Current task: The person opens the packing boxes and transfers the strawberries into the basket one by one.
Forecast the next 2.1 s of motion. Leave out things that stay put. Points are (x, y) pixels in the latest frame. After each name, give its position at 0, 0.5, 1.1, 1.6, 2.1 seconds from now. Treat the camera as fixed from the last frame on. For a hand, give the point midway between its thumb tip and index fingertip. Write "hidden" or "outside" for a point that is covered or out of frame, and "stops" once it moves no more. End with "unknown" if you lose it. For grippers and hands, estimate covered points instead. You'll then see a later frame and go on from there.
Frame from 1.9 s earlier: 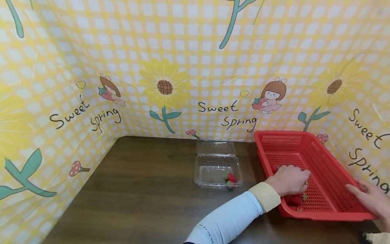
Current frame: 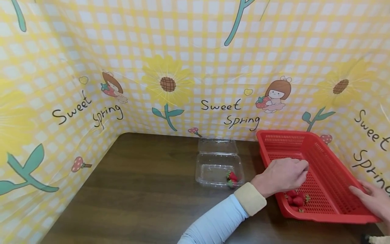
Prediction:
left hand: (296, 172) (271, 165) (237, 163) (228, 171) (224, 171)

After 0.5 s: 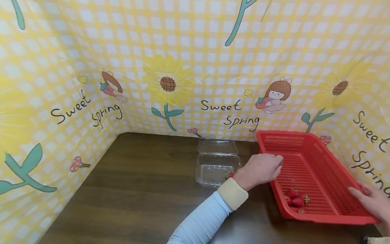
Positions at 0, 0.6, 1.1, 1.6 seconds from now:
left hand: (270, 166) (237, 163) (228, 172) (224, 172)

